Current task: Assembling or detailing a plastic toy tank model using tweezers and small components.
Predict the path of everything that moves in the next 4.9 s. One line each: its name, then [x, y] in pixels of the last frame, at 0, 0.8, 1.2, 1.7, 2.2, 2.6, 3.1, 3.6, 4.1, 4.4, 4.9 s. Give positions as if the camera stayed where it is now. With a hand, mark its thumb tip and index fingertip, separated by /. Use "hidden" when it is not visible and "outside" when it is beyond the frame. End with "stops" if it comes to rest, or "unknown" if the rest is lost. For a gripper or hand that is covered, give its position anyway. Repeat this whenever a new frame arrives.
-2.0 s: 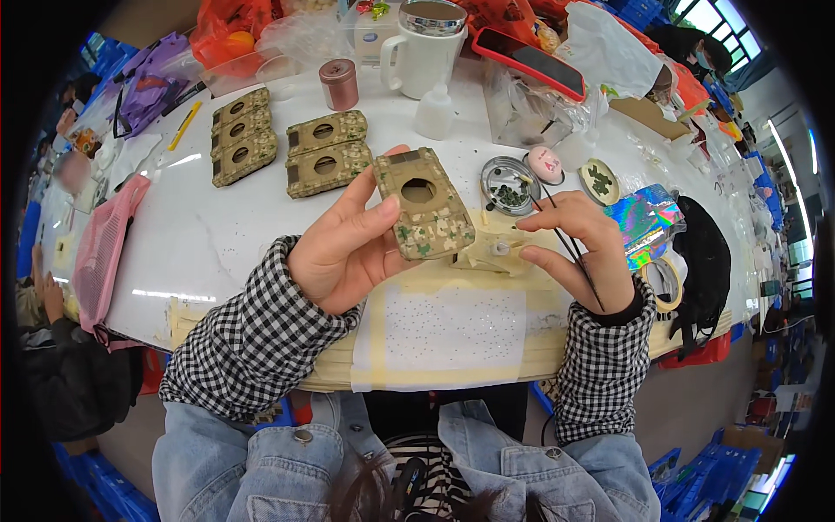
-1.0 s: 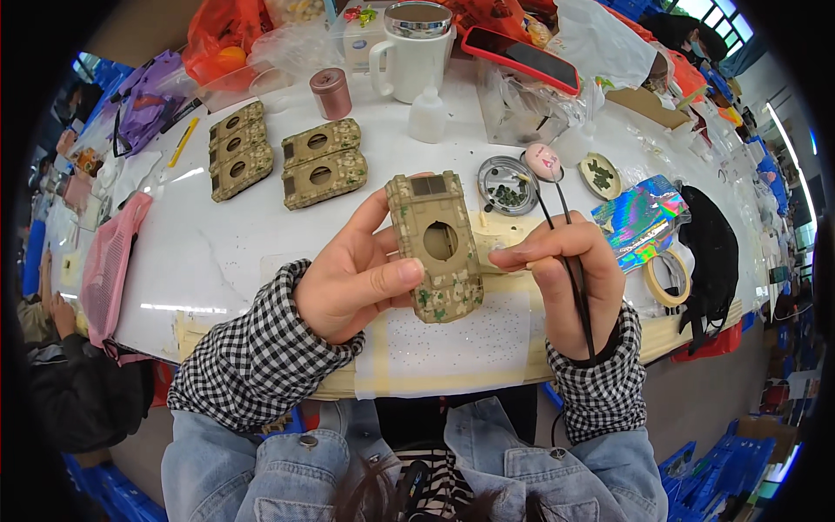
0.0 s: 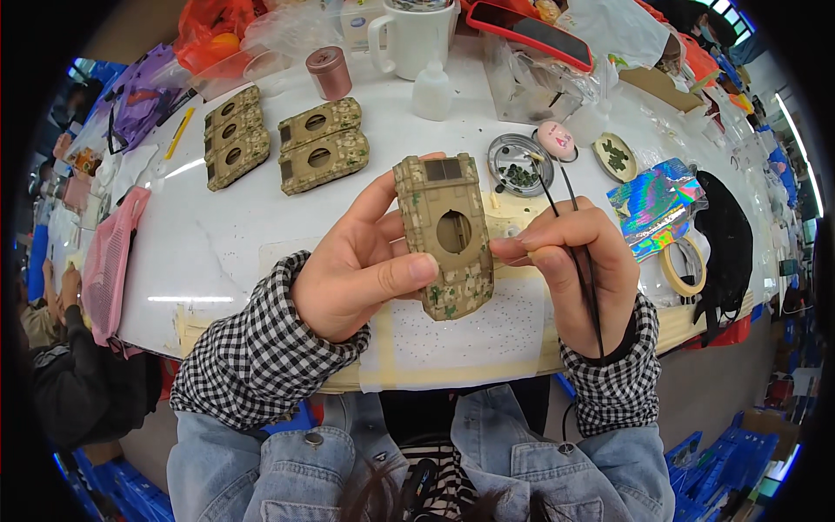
camouflage toy tank hull: [445, 236] [444, 236] [443, 236] [440, 223] [426, 211] [426, 213] [426, 214] [426, 216] [440, 235] stops
black tweezers: [582, 264] [580, 264] [582, 261] [613, 240] [570, 241] [567, 242] [578, 249] [574, 252] [596, 248] [583, 247] [580, 247]
thin wooden glue stick: [514, 256] [512, 256] [514, 256] [554, 221] [520, 218] [519, 221] [521, 225] [519, 224] [516, 233] [504, 233] [501, 232]
left hand: [436, 262]/[432, 164] [434, 260]/[428, 166] [433, 258]/[428, 166] [401, 209]/[433, 178] [364, 183]/[438, 191] [364, 182]/[441, 192] unknown
right hand: [524, 249]/[532, 246] [524, 247]/[528, 244] [536, 244]/[534, 242] [577, 205]/[578, 206] [540, 216]/[551, 211] [534, 223]/[543, 208] [538, 228]/[549, 211] [536, 230]/[544, 216] [561, 212]/[544, 205] [541, 203]/[525, 204] [533, 203]/[522, 203]

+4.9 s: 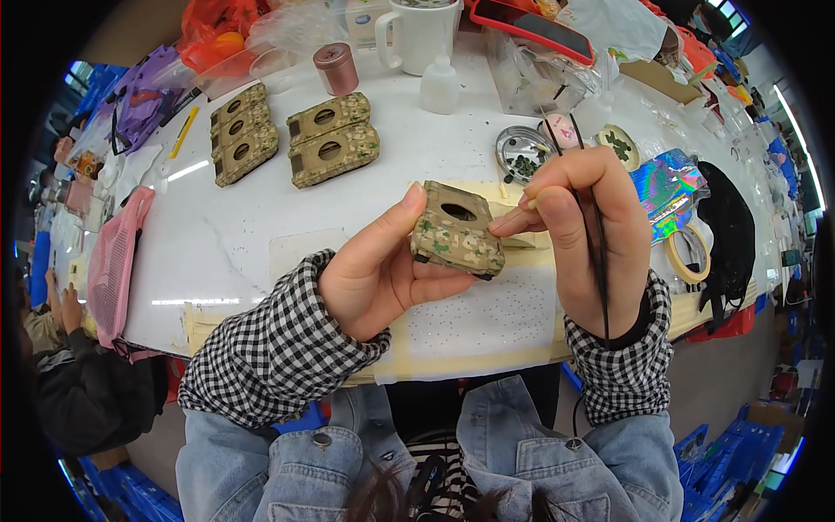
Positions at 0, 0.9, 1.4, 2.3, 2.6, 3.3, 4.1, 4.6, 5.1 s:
camouflage toy tank hull: [457, 228] [457, 229] [446, 223] [223, 239] [209, 238] [219, 252] stops
black tweezers: [592, 228] [597, 227] [583, 230] [665, 358] [619, 367] [574, 385] [547, 377] stops
craft knife: hidden hidden hidden [655, 290] [655, 290] [655, 290] [616, 332] [606, 364] [610, 358]
thin wooden glue stick: [518, 214] [522, 214] [534, 208] [518, 213] stops
left hand: [392, 180]/[468, 208] [389, 180]/[468, 208] [377, 183]/[455, 198] [231, 247]/[188, 224] [214, 246]/[179, 238] [549, 401]/[558, 398] [537, 371]/[550, 397] stops
right hand: [547, 186]/[535, 188] [559, 185]/[544, 188] [548, 197]/[560, 191] [655, 333]/[640, 323] [620, 356]/[621, 330] [558, 410]/[569, 370] [626, 349]/[623, 316] [605, 372]/[597, 344] [610, 368]/[600, 336]

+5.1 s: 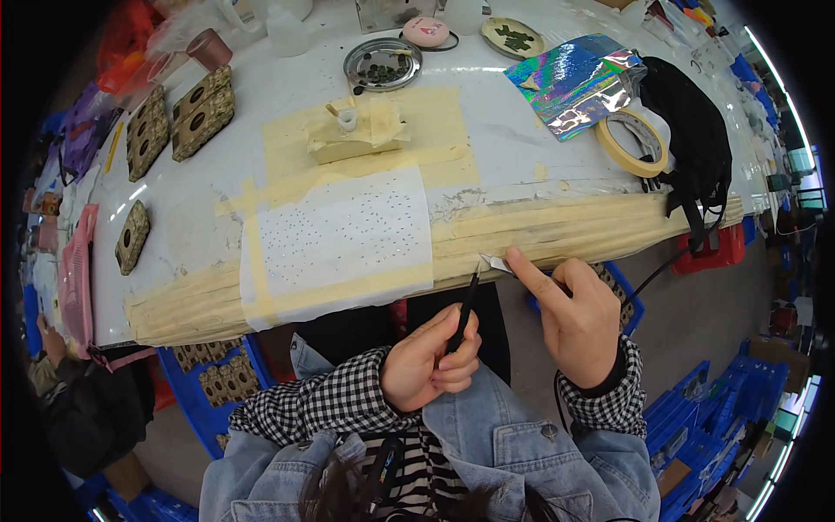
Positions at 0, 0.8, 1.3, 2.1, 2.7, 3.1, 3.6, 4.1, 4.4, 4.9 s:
black tweezers: [463, 313] [458, 314] [452, 320] [447, 325] [444, 328] [442, 328] [440, 333] [445, 335] [452, 318] [489, 265]
craft knife: [532, 277] [528, 281] [524, 283] [515, 281] [524, 279] [520, 278] [511, 287] [541, 238] [554, 183] [570, 180]
left hand: [450, 305]/[470, 336] [444, 302]/[463, 334] [439, 294]/[452, 337] [441, 296]/[450, 334] [444, 290]/[451, 331] [436, 287]/[450, 326] [441, 289]/[454, 329] [447, 295]/[467, 320] [454, 319]/[475, 341] [416, 402]/[446, 396]
right hand: [550, 294]/[516, 250] [541, 299]/[512, 255] [539, 300]/[507, 258] [534, 301]/[496, 258] [538, 302]/[503, 258] [534, 301]/[499, 256] [533, 301]/[494, 257] [562, 268]/[539, 213] [580, 204]/[557, 157] [419, 390]/[416, 362]

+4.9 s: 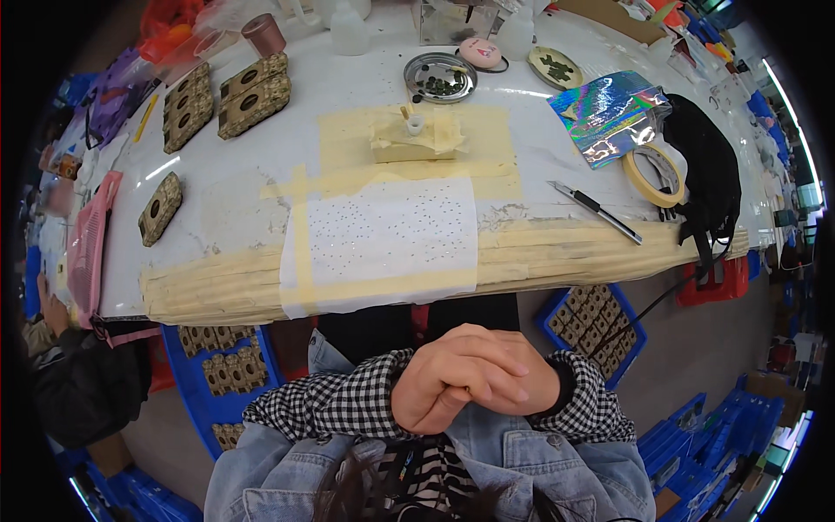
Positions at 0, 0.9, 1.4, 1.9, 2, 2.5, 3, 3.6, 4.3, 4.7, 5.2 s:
black tweezers: [524, 275] [579, 196] [546, 169] stops
left hand: [461, 394]/[485, 390] [474, 367]/[472, 366] [439, 282]/[439, 264] [443, 276]/[443, 260] [441, 282]/[442, 265] [437, 290]/[438, 273] [432, 308]/[432, 291] [425, 332]/[424, 315] [422, 341]/[418, 323] [420, 325]/[416, 307] [331, 358]/[324, 345]
right hand: [448, 388]/[447, 362] [585, 219]/[599, 240] [461, 388]/[470, 376] [331, 403]/[318, 372] [341, 404]/[329, 376] [348, 403]/[331, 370] [349, 400]/[347, 382] [348, 403]/[318, 389] [350, 416]/[347, 405] [312, 386]/[316, 381] [375, 361]/[385, 356]

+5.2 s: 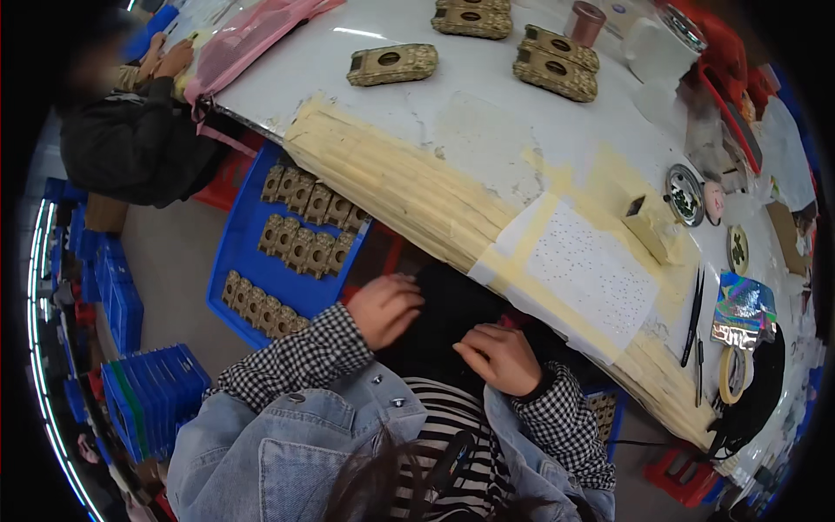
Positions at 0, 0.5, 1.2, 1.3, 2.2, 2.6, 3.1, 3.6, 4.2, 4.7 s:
bunch of three camouflage tank hulls: [284, 322] [284, 322] [277, 328] [269, 320] [460, 141] [438, 124] [441, 80] [443, 73] stops
left hand: [413, 313]/[419, 299] [290, 350]/[271, 330] [286, 342]/[273, 335] [270, 334]/[258, 328] [410, 173]/[416, 135] [404, 156]/[403, 120] [421, 107]/[420, 74] [232, 275]/[217, 266] [250, 313]/[234, 293] [253, 313]/[241, 305]
right hand: [461, 348]/[470, 349] [480, 312]/[483, 326] [474, 315]/[476, 317] [476, 314]/[476, 316] [475, 313]/[476, 314] [476, 312]/[478, 314] [479, 308]/[480, 320] [481, 310]/[484, 323] stops

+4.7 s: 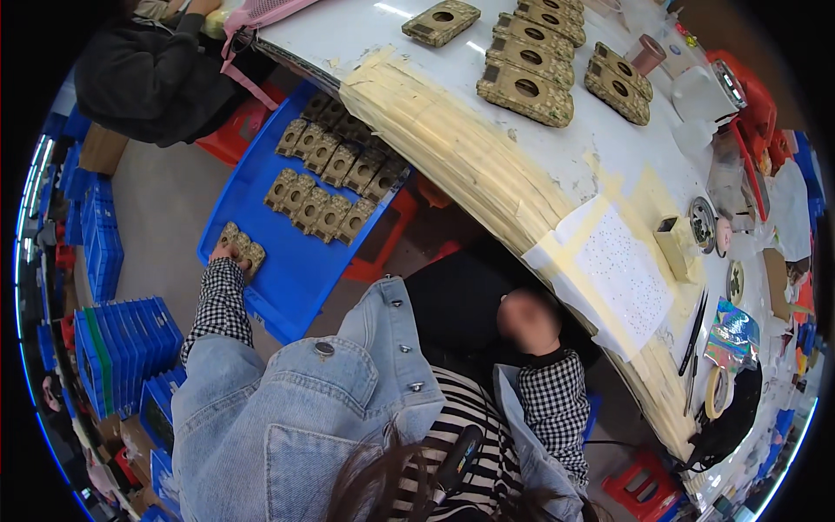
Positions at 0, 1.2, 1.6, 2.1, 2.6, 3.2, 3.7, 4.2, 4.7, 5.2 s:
camouflage toy tank hull: [441, 22] [441, 22] [441, 22] [441, 22] [441, 22] [429, 22] [462, 38] [472, 55] [457, 26] [405, 13]
bunch of three camouflage tank hulls: [240, 251] [630, 149] [619, 123] [618, 114] stops
left hand: [247, 267]/[235, 257] [587, 155]/[591, 121] [584, 134]/[587, 103] [508, 127]/[531, 85] [485, 102]/[499, 77] [415, 36]/[399, 16] [420, 57]/[409, 23] [432, 68]/[421, 33] [421, 42]/[413, 18] [392, 24]/[377, 2]
right hand: [504, 300]/[502, 316] [496, 299]/[493, 311] [498, 296]/[495, 306] [499, 297]/[495, 305] [494, 300]/[492, 307] [496, 303]/[492, 317] [497, 303]/[494, 316] [497, 304]/[494, 317] [517, 346]/[520, 343] [694, 357]/[700, 357]

